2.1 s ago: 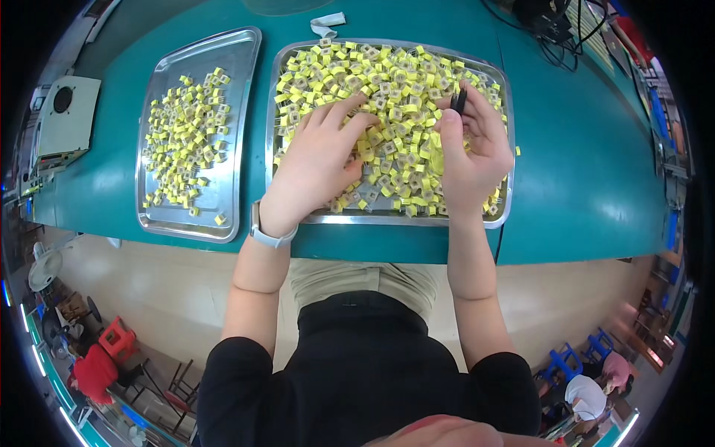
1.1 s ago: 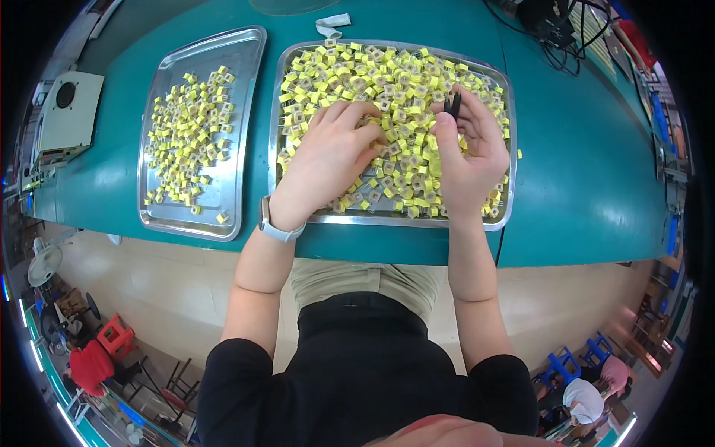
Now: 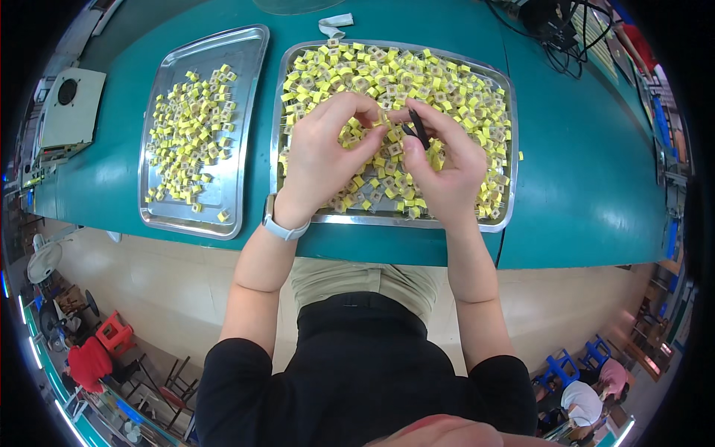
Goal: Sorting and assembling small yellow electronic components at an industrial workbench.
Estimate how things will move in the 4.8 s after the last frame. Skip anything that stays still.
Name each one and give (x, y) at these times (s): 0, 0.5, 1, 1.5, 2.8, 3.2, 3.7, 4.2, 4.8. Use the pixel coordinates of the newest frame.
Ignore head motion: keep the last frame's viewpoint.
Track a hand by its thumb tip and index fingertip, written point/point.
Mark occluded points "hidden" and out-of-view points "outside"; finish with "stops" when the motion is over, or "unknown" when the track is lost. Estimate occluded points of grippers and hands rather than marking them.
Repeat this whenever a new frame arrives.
black thread snips: (418, 130) (417, 130) (409, 129) (405, 129) (401, 137) (395, 140) (397, 141) (422, 124) (423, 124)
small yellow component: (380, 121) (379, 120) (377, 110) (380, 114) (369, 121) (366, 127) (366, 130) hidden hidden
left hand: (379, 131)/(372, 117) (381, 129)/(373, 116) (373, 117)/(377, 99) (378, 121)/(380, 101) (353, 103)/(372, 111) (354, 107)/(377, 114) (355, 111)/(379, 117) (374, 146)/(365, 132) (377, 147)/(371, 134)
right hand: (408, 139)/(409, 101) (409, 141)/(408, 101) (408, 137)/(399, 105) (405, 136)/(399, 108) (399, 143)/(389, 110) (393, 151)/(384, 123) (395, 151)/(383, 124) (419, 130)/(416, 98) (417, 131)/(417, 97)

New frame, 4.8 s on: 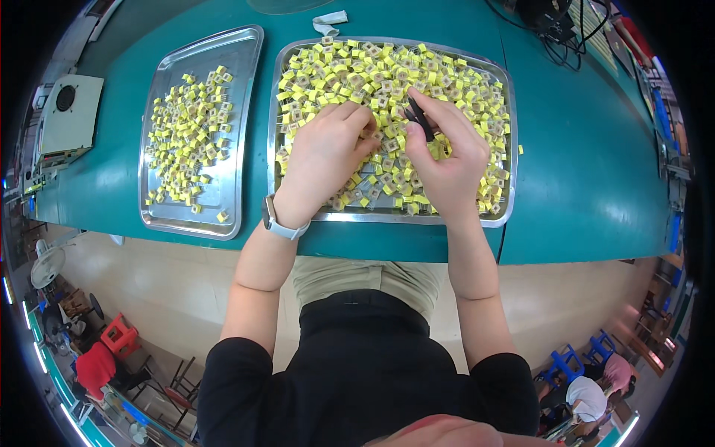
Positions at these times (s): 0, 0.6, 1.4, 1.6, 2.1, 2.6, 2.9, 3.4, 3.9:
black thread snips: (419, 120) (418, 119) (415, 123) (404, 132) (402, 132) (394, 132) (391, 131) (401, 130) (399, 129)
small yellow component: hidden hidden (388, 122) (377, 112) (368, 113) (369, 115) (369, 117) (365, 106) (373, 113)
left hand: (374, 144)/(368, 131) (377, 142)/(376, 131) (381, 119)/(378, 112) (362, 104)/(370, 102) (351, 97)/(373, 101) (346, 95)/(366, 107) (349, 102)/(365, 105) (358, 116)/(345, 93) (369, 125)/(337, 113)
right hand: (413, 126)/(412, 92) (413, 126)/(411, 93) (410, 132)/(407, 95) (398, 141)/(390, 101) (394, 142)/(388, 105) (398, 141)/(384, 106) (398, 140)/(382, 108) (400, 137)/(389, 107) (399, 135)/(389, 109)

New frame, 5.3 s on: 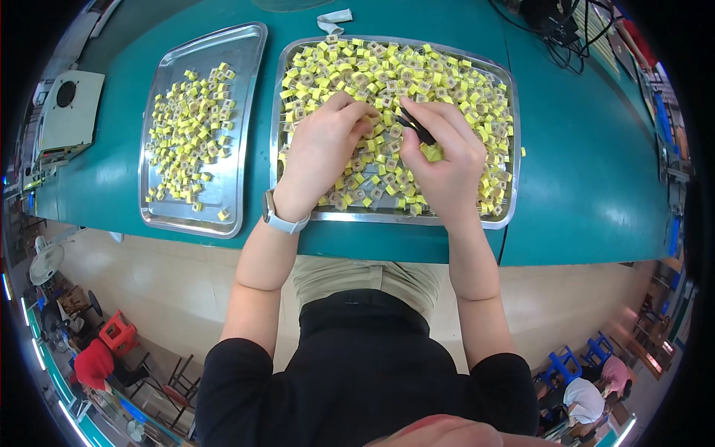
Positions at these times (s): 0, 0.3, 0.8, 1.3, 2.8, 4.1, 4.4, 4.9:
black thread snips: (417, 127) (414, 128) (413, 130) (410, 131) (391, 137) (407, 130) stops
small yellow component: hidden hidden (374, 105) (380, 112) (360, 127) hidden hidden hidden
left hand: (370, 126)/(373, 115) (367, 133)/(375, 121) (369, 109)/(386, 101) (372, 109)/(391, 104) (358, 104)/(374, 113) (373, 145)/(372, 137) (364, 143)/(375, 136) (371, 132)/(375, 123)
right hand: (409, 132)/(403, 101) (407, 135)/(400, 102) (406, 137)/(399, 107) (406, 134)/(398, 109) (395, 146)/(380, 114) (408, 137)/(396, 104) stops

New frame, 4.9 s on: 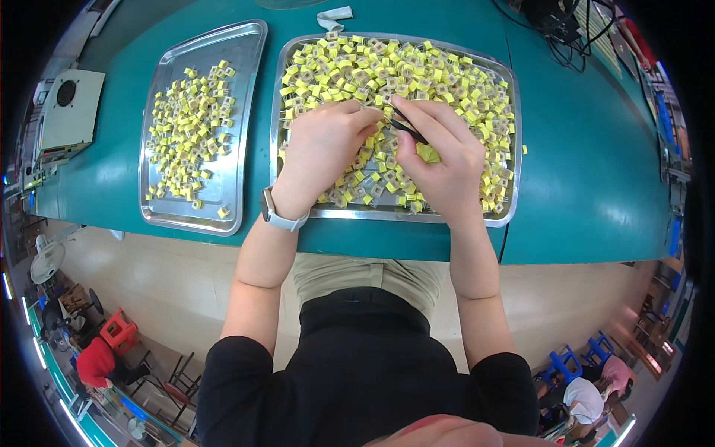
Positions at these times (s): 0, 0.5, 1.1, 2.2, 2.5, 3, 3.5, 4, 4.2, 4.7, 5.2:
black thread snips: (408, 127) (407, 127) (410, 126) (394, 131) (392, 132) (386, 136) (381, 139) (383, 139) (390, 133) (423, 116) (424, 117)
small yellow component: hidden hidden hidden (373, 114) (372, 116) (354, 126) (356, 131) (357, 131) (349, 121) hidden hidden
left hand: (371, 129)/(374, 120) (366, 124)/(365, 120) (375, 124)/(369, 125) (371, 105)/(374, 112) (369, 100)/(370, 108) (349, 86)/(370, 107) (354, 85)/(374, 113) (357, 86)/(377, 116) (346, 84)/(373, 110) (369, 146)/(369, 139) (387, 134)/(385, 124)
right hand: (407, 134)/(395, 100) (408, 135)/(395, 101) (408, 132)/(398, 97) (397, 137)/(384, 108) (396, 137)/(381, 109) (394, 142)/(375, 117) (391, 144)/(371, 122) (393, 144)/(374, 122) (396, 140)/(381, 115) (420, 122)/(416, 91) (419, 122)/(416, 91)

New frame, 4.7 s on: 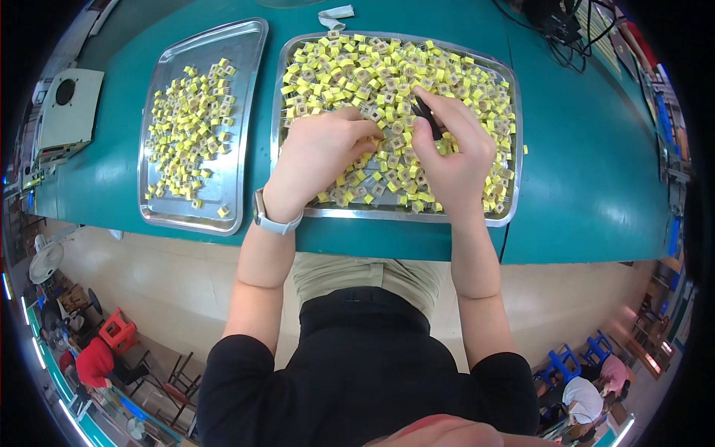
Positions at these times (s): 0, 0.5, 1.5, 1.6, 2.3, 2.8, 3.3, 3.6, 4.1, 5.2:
black thread snips: (426, 116) (427, 117) (408, 125) (408, 125) (409, 127) (407, 133) (405, 140) (404, 142) (405, 140) (424, 125)
small yellow component: hidden (386, 126) (379, 104) (381, 105) (383, 100) (371, 119) (372, 126) (375, 128) (374, 129) hidden
left hand: (371, 146)/(370, 139) (389, 134)/(387, 123) (372, 109)/(383, 95) (375, 109)/(388, 97) (369, 100)/(390, 97) (362, 100)/(374, 118) (364, 106)/(372, 126) (368, 110)/(375, 127) (364, 114)/(376, 124) (384, 156)/(383, 147)
right hand: (423, 122)/(418, 91) (421, 122)/(419, 91) (405, 137)/(397, 102) (405, 137)/(397, 103) (404, 135)/(397, 103) (404, 141)/(391, 110) (404, 147)/(389, 121) (405, 147)/(388, 124) (406, 146)/(391, 122) (422, 134)/(415, 100)

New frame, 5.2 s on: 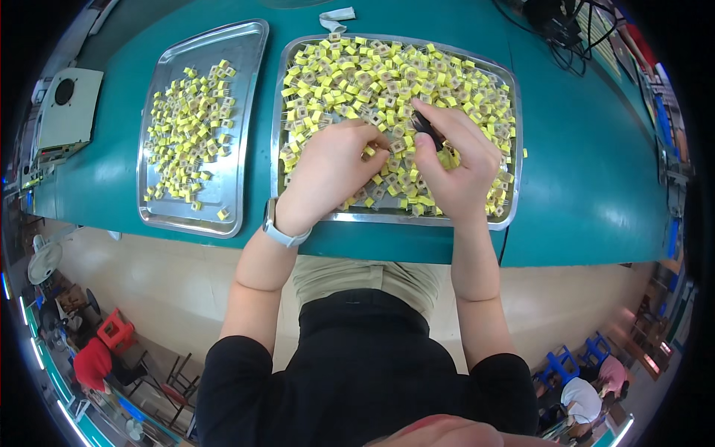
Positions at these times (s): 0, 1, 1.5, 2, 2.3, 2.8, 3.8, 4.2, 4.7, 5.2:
black thread snips: (426, 129) (421, 138) (410, 141) (406, 139) (403, 142) (402, 142) (415, 130) stops
left hand: (384, 159)/(384, 150) (376, 131)/(382, 131) (372, 123)/(386, 122) (365, 104)/(379, 147) (370, 106)/(369, 157) (367, 102)/(367, 153) (215, 80)/(207, 70) (336, 130)/(332, 97) (358, 148)/(367, 117) (375, 146)/(385, 117)
right hand: (424, 138)/(417, 103) (418, 148)/(406, 112) (407, 149)/(395, 120) (409, 148)/(392, 119) (409, 149)/(390, 126) (410, 150)/(391, 124) (411, 136)/(401, 109) (411, 134)/(403, 106) stops

